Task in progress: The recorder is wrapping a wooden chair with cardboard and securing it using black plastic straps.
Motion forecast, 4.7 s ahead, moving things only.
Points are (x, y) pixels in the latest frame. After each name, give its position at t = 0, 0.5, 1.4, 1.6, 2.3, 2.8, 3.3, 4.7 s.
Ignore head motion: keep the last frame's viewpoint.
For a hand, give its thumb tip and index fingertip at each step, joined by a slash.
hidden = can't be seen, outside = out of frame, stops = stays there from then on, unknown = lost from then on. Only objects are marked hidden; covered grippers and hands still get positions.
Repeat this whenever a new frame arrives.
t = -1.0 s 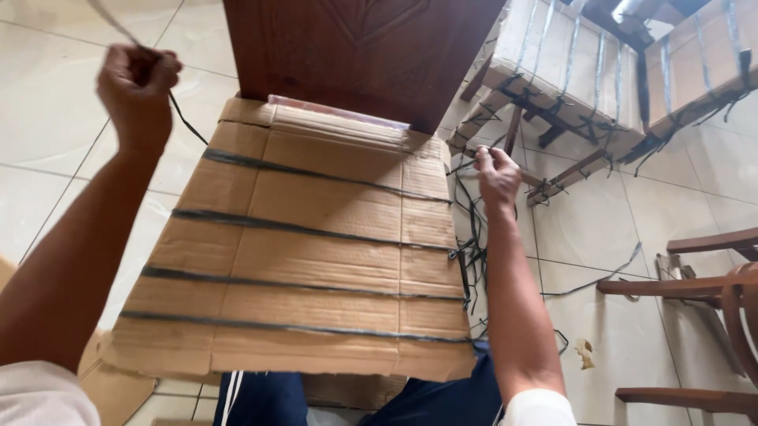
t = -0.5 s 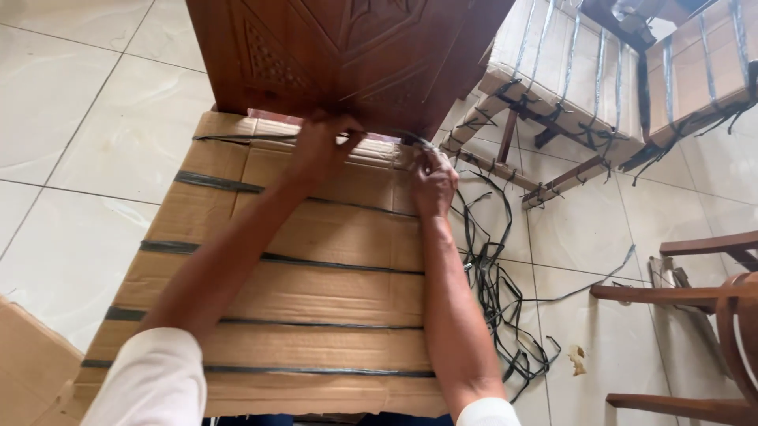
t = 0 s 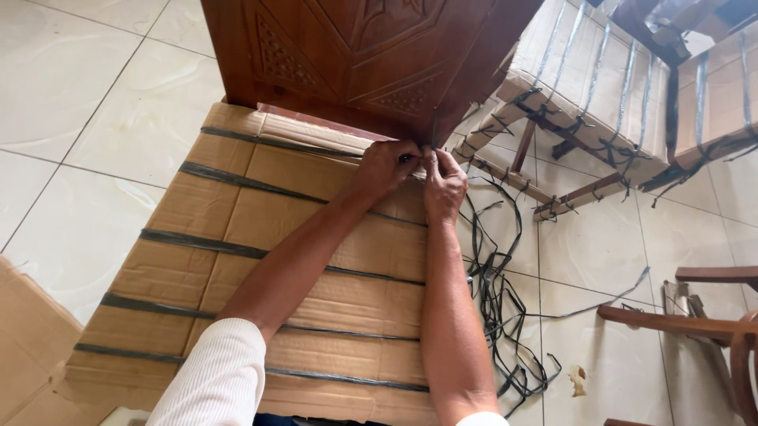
black plastic strap: (296, 146) (295, 138) (289, 132) (296, 141) (304, 150) (303, 147) (297, 147) (291, 156)
left hand: (420, 161)/(418, 156) (210, 127)/(214, 117) (321, 161)/(331, 148) (405, 178)/(416, 155) (420, 174)/(421, 169) (417, 175)/(418, 168) (415, 177)/(418, 166) (412, 169)/(409, 168)
right hand: (429, 149)/(429, 148) (413, 151)/(413, 157) (437, 148)/(430, 147) (433, 155)/(425, 155) (461, 174)/(450, 174) (432, 172)/(424, 157) (424, 165)/(432, 164) (418, 175)/(423, 176)

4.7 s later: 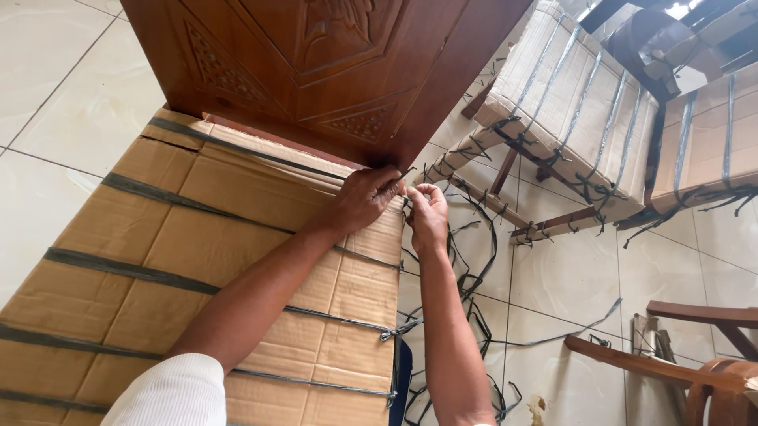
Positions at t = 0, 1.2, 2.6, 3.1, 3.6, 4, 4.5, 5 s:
left hand: (402, 185)/(399, 183) (403, 178)/(405, 186) (406, 197)/(404, 193) (405, 196)/(404, 191) (405, 197)/(407, 192) (407, 203)/(409, 196) (401, 196)/(401, 192) (401, 191)/(398, 188)
right hand: (412, 187)/(417, 189) (423, 202)/(416, 216) (416, 202)/(412, 201) (411, 203)/(411, 197) (412, 210)/(410, 203) (422, 209)/(417, 203) (420, 213)/(414, 210) (410, 224)/(402, 222)

